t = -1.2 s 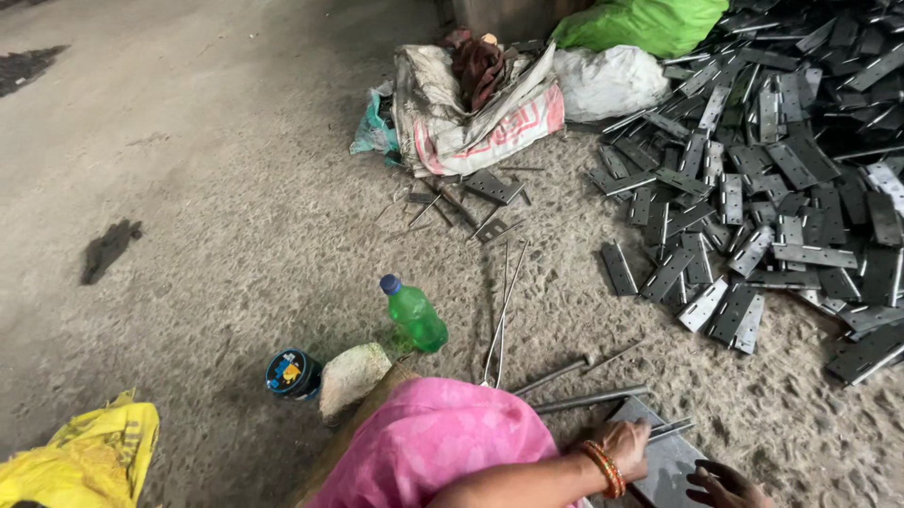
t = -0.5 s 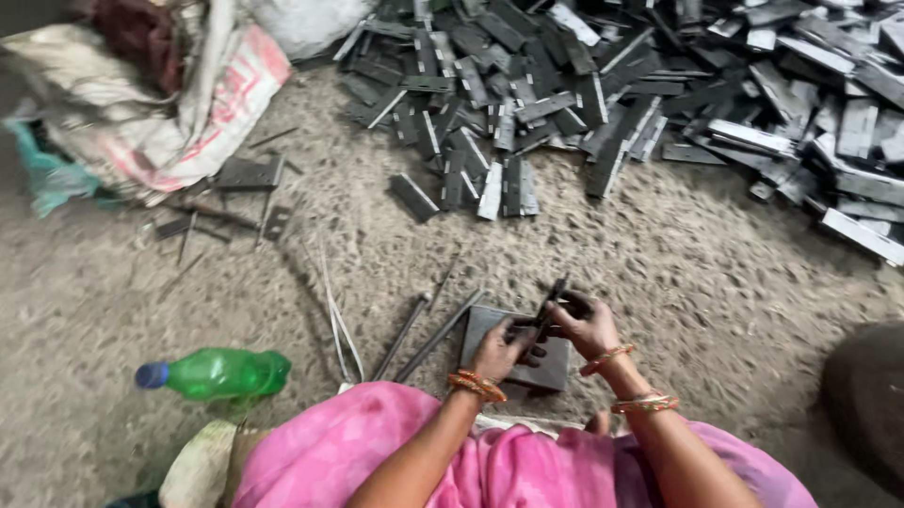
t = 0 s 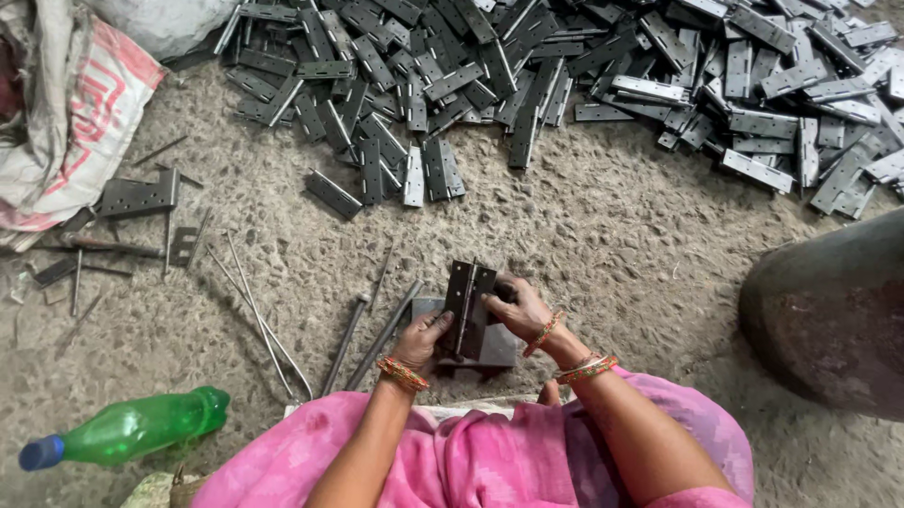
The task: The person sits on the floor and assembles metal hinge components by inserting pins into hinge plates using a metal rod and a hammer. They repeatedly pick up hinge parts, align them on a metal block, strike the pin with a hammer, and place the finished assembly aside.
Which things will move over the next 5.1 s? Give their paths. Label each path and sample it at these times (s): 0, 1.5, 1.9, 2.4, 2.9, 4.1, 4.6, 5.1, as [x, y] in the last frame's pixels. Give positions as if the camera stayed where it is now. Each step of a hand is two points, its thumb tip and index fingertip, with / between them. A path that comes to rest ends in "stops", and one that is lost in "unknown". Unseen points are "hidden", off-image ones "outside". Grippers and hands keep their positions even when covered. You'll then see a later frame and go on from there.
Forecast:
dark metal hinge: [468, 308] [472, 289] [459, 294] [475, 294] [473, 299] hidden hidden hidden
thick metal rod: [384, 336] [389, 312] [370, 275] [466, 307] [262, 238] [399, 313] [395, 326] [395, 326]
left hand: [452, 313]/[462, 317] [376, 334]/[360, 326] [371, 303]/[380, 306] [437, 330]/[431, 320] [348, 334]/[345, 295] [395, 334]/[390, 331] [386, 296]/[379, 292] [350, 197]/[316, 207]
right hand: [486, 297]/[479, 291] [473, 296]/[468, 282] [466, 299]/[461, 286] [467, 299]/[462, 288] [477, 299]/[473, 290] unknown

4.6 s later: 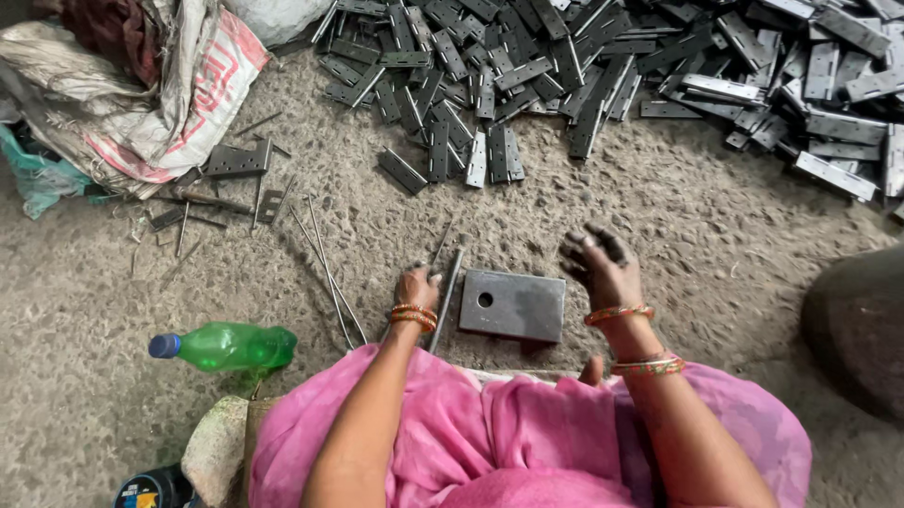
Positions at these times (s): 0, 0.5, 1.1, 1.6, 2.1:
dark metal hinge: [403, 171] [397, 163] [427, 210] [502, 273] [534, 283]
left hand: [438, 271]/[432, 267] [415, 177]/[384, 184] [437, 206]/[438, 220] [492, 280]/[480, 264] [531, 289]/[522, 280]
right hand: [599, 242]/[595, 226] [566, 258]/[563, 249] [552, 263]/[551, 254] [531, 253]/[533, 243] [525, 246]/[526, 247]

